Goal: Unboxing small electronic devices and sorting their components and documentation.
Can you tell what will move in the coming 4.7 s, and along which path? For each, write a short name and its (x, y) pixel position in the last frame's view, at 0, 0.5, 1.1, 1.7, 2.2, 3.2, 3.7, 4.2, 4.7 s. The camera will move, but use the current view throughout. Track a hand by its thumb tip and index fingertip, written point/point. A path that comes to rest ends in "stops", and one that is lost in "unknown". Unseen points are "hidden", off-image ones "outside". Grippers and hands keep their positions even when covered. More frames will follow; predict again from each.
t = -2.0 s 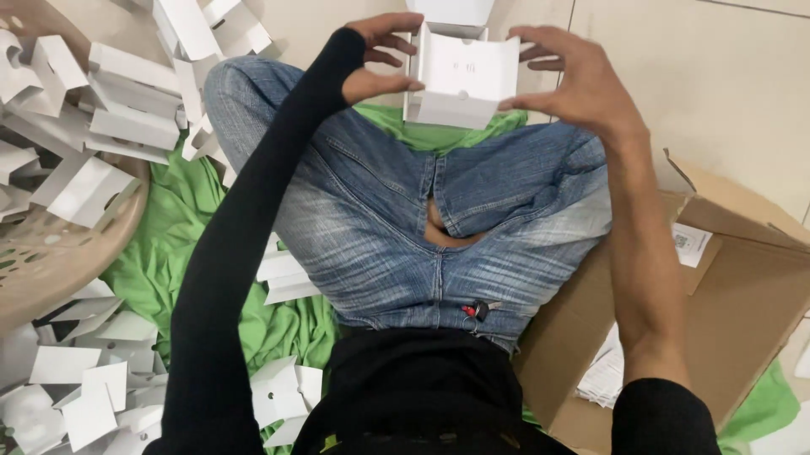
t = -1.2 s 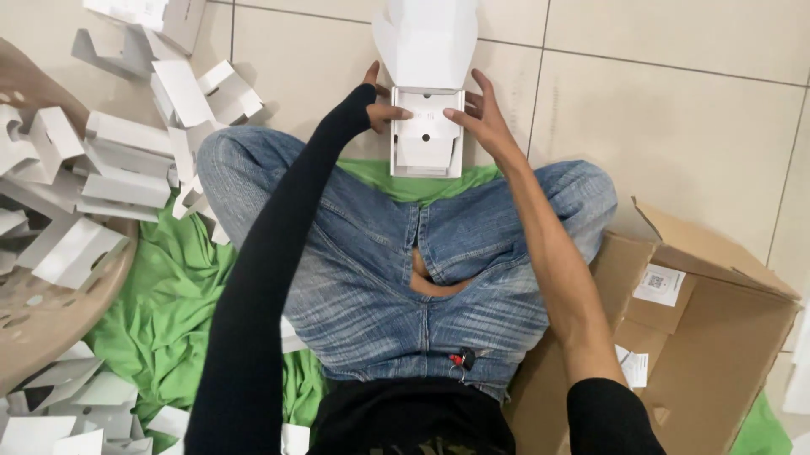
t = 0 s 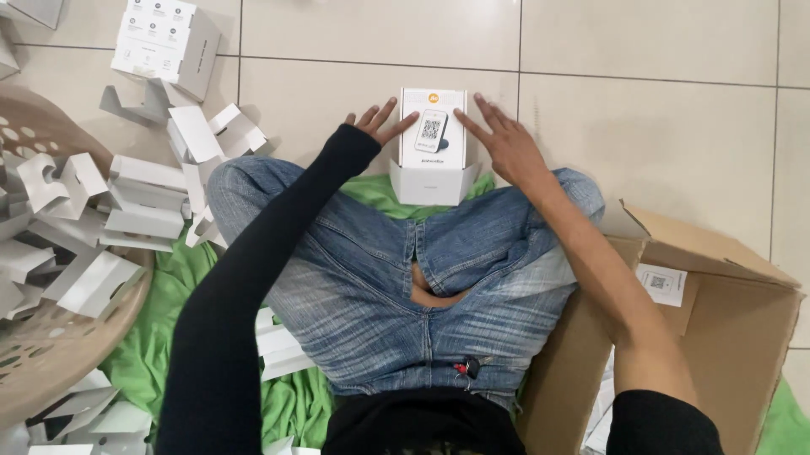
white product box: (165, 45) (165, 45) (165, 45) (234, 21) (440, 149) (453, 173) (469, 131) stops
white QR code leaflets: (661, 284) (661, 284) (661, 284) (661, 284) (661, 284) (661, 284) (661, 284) (780, 371) (711, 305)
left hand: (371, 140)/(415, 115) (428, 174)/(428, 136) (429, 91)/(432, 16) (243, 38)/(197, 5) (404, 176)/(411, 168) (449, 170)/(460, 120) (566, 200)/(597, 157) (723, 323)/(729, 314) (710, 326)/(726, 305)
right hand: (499, 151)/(453, 117) (465, 184)/(463, 149) (461, 132)/(463, 89) (420, 173)/(414, 144) (468, 152)/(496, 121) (491, 198)/(492, 176) (698, 358)/(747, 345) (756, 375)/(774, 361) (628, 416)/(638, 397)

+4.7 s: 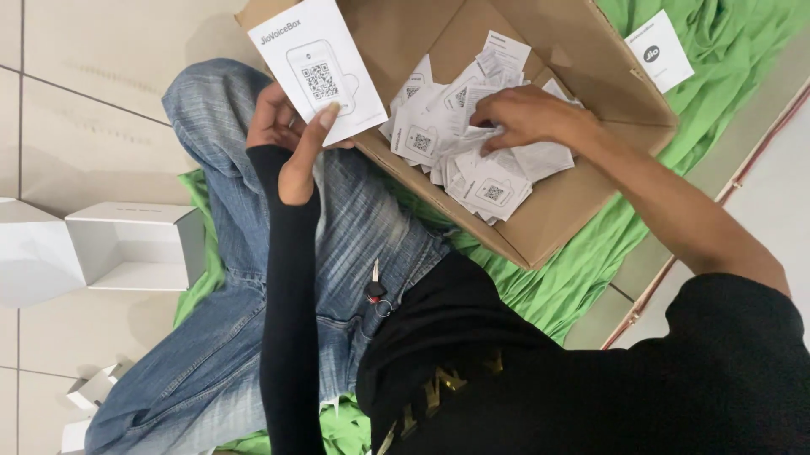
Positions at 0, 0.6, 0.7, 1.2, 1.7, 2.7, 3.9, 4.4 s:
white QR code leaflets: (318, 72) (311, 80) (308, 78) (372, 102) (287, 202) (232, 281) (259, 362) (259, 362)
white Jio logo leaflet: hidden (466, 68) (472, 62) (374, 130) (281, 228) (212, 300) outside outside
left hand: (327, 116)/(302, 79) (320, 118)/(303, 98) (316, 119)/(301, 99) (371, 126)/(343, 90) (259, 202)/(256, 181) (231, 295)/(202, 289) outside outside
right hand: (485, 153)/(475, 122) (503, 63)/(494, 49) (514, 52)/(501, 41) (432, 180)/(408, 160) (465, 65)/(462, 41) (189, 306)/(157, 299) outside outside

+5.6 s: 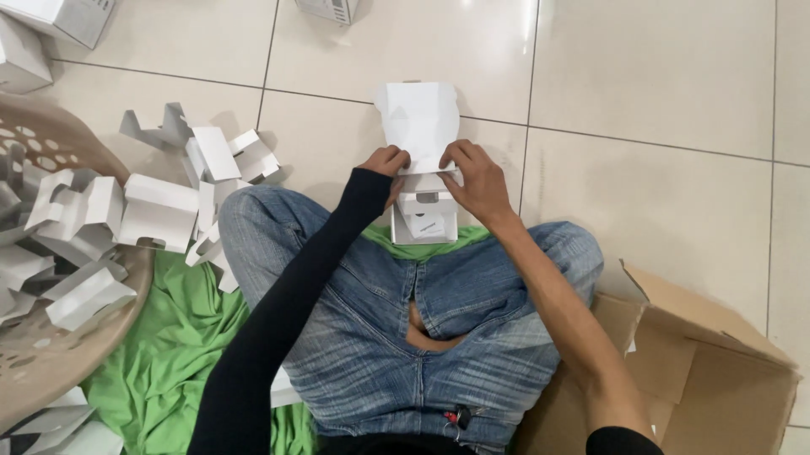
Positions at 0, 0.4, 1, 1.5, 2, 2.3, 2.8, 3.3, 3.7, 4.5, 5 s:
white cardboard insert with slot: (425, 190) (426, 188) (436, 172) (432, 192) stops
white cardboard insert with round hole: hidden hidden hidden hidden hidden (91, 423) (369, 343) (465, 344) (467, 310) (474, 300) (439, 311)
left hand: (401, 179)/(404, 163) (404, 181)/(403, 166) (413, 187)/(416, 156) (177, 385)/(163, 368) (105, 413)/(66, 406) outside/(91, 438) (306, 353)/(311, 332) (432, 348)/(442, 329) (450, 301)/(453, 298) (413, 296)/(426, 247) (428, 299)/(443, 270)
right hand: (441, 176)/(445, 163) (436, 176)/(445, 163) (424, 163)/(419, 150) (207, 345)/(187, 344) (233, 377)/(221, 382) (196, 397)/(142, 363) (384, 323)/(372, 314) (447, 358)/(446, 333) (457, 315)/(471, 283) (479, 307)/(464, 248) (457, 339)/(443, 301)

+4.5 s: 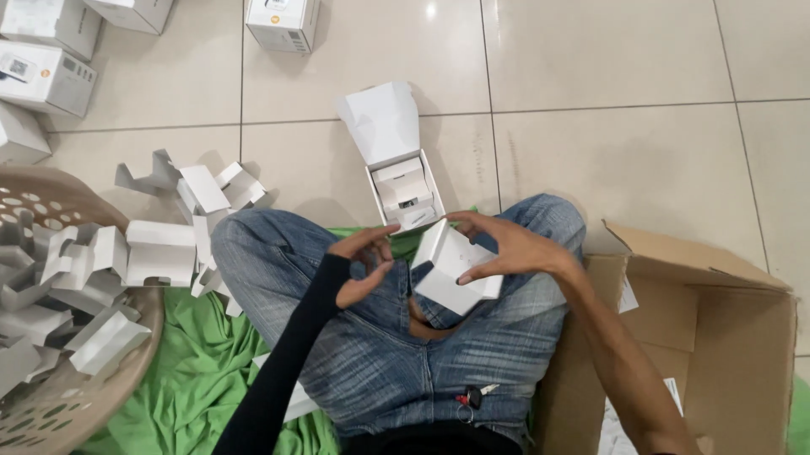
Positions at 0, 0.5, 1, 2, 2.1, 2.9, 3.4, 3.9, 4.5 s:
white product box: (405, 192) (405, 192) (405, 192) (405, 192) (405, 192) (417, 169) (422, 167) (425, 169) (433, 163)
white cardboard insert with round hole: (456, 268) (425, 287) (439, 230) (408, 160) (404, 145) (416, 183) hidden hidden hidden
left hand: (394, 272)/(400, 222) (413, 278)/(425, 247) (410, 244)/(410, 183) (386, 192)/(375, 151) (387, 178)/(372, 128) (390, 156)/(379, 121) (404, 160)/(393, 127) (401, 204)/(402, 141) (361, 171)/(411, 148)
right hand: (461, 274)/(440, 219) (446, 311)/(429, 277) (494, 267)/(466, 240) (437, 174)/(420, 124) (437, 167)/(424, 110) (436, 147)/(429, 118) (438, 155)/(437, 122) (449, 196)/(441, 133) (511, 175)/(476, 149)

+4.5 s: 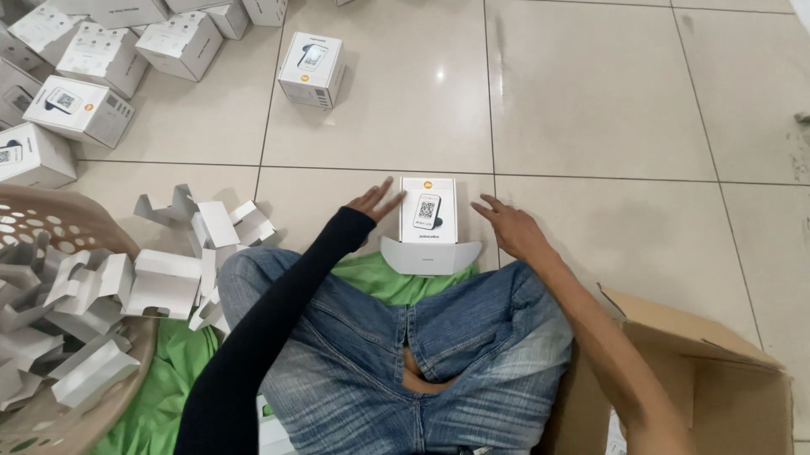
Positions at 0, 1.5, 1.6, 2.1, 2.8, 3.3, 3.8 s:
white product box: (428, 217) (455, 156) (460, 168) (484, 108) hidden hidden hidden
white product box: (311, 70) (311, 70) (311, 70) (311, 70) (311, 70) (351, 96) (397, 159)
left hand: (359, 225)/(407, 204) (447, 135)/(449, 119) (457, 151)/(468, 116) (465, 222)/(468, 168) (344, 145)/(323, 116) (334, 130)/(321, 116) (400, 166)/(389, 133)
right hand: (502, 228)/(468, 205) (486, 129)/(489, 115) (479, 156)/(478, 120) (490, 203)/(495, 162) (416, 124)/(427, 83) (406, 182)/(410, 162) (442, 223)/(452, 205)

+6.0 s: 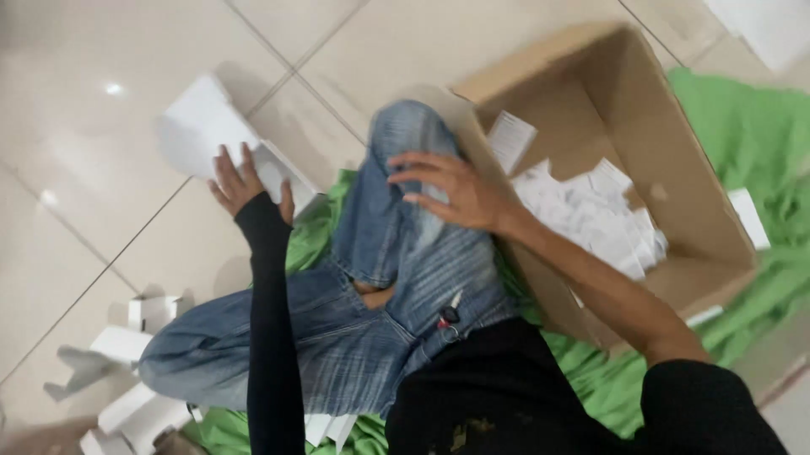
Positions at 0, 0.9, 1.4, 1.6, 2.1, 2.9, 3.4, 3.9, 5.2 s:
white product box: (276, 177) (336, 149) (336, 149) (336, 149) (336, 149) (336, 149) (336, 149) (336, 149) (272, 259)
white QR code leaflets: hidden (587, 133) (558, 104) (555, 107) (564, 117) (570, 121) (560, 118) (571, 124) (287, 247)
white Jio logo leaflet: hidden hidden hidden hidden hidden hidden (598, 169) (569, 146) hidden
left hand: (287, 181)/(242, 145) (557, 131)/(561, 118) (555, 108)/(554, 97) (555, 112)/(556, 99) (564, 119)/(565, 110) (566, 120)/(570, 106) (561, 113)/(564, 92) (565, 110)/(569, 103) (284, 238)/(263, 233)
right hand: (411, 202)/(393, 182) (567, 157)/(569, 146) (543, 180)/(560, 166) (547, 199)/(560, 182) (609, 226)/(601, 228) (558, 198)/(559, 185) (608, 188)/(609, 185) (635, 162)/(625, 156) (278, 251)/(259, 222)

